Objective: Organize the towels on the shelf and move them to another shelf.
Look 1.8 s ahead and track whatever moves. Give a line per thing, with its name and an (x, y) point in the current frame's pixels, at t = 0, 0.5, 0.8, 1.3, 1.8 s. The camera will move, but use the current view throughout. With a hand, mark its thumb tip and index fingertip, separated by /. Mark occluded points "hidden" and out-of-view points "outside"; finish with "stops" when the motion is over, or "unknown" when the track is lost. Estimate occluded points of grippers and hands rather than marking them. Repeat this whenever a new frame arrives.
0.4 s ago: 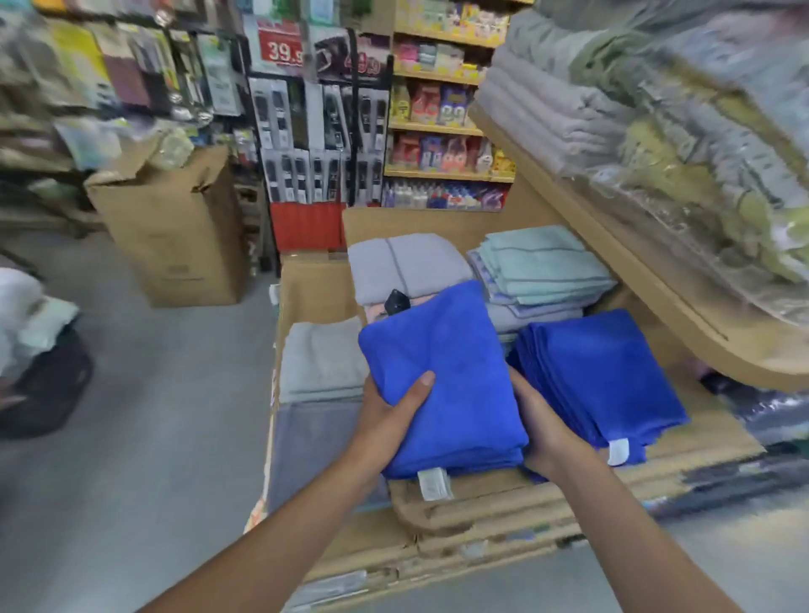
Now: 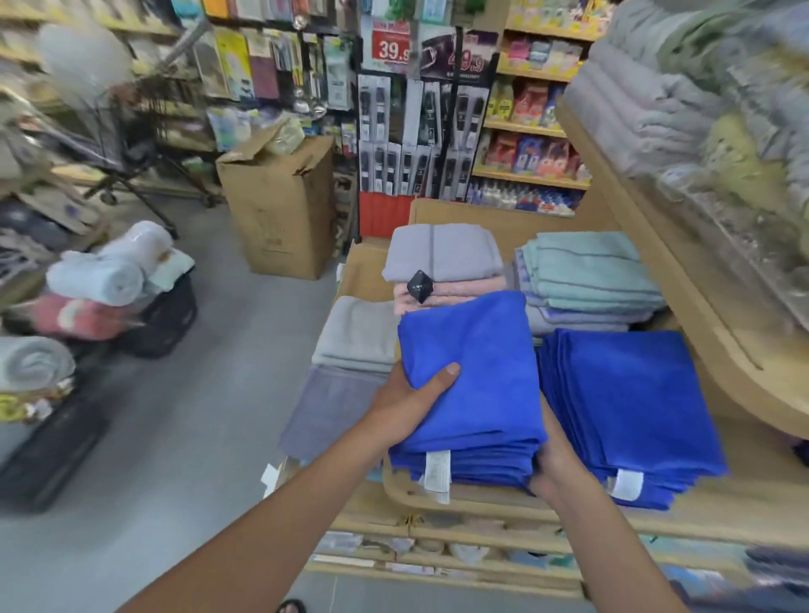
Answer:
stack of folded blue towels: (470, 386) (456, 391) (474, 405) (484, 408) (484, 408)
left hand: (459, 362)/(438, 349) (448, 380)/(394, 330) (464, 390)/(425, 336) (556, 405)/(546, 352) (555, 402)/(542, 353)
right hand: (516, 379)/(484, 384) (498, 372)/(487, 385) (544, 376)/(532, 342) (581, 392)/(588, 344) (578, 393)/(585, 348)

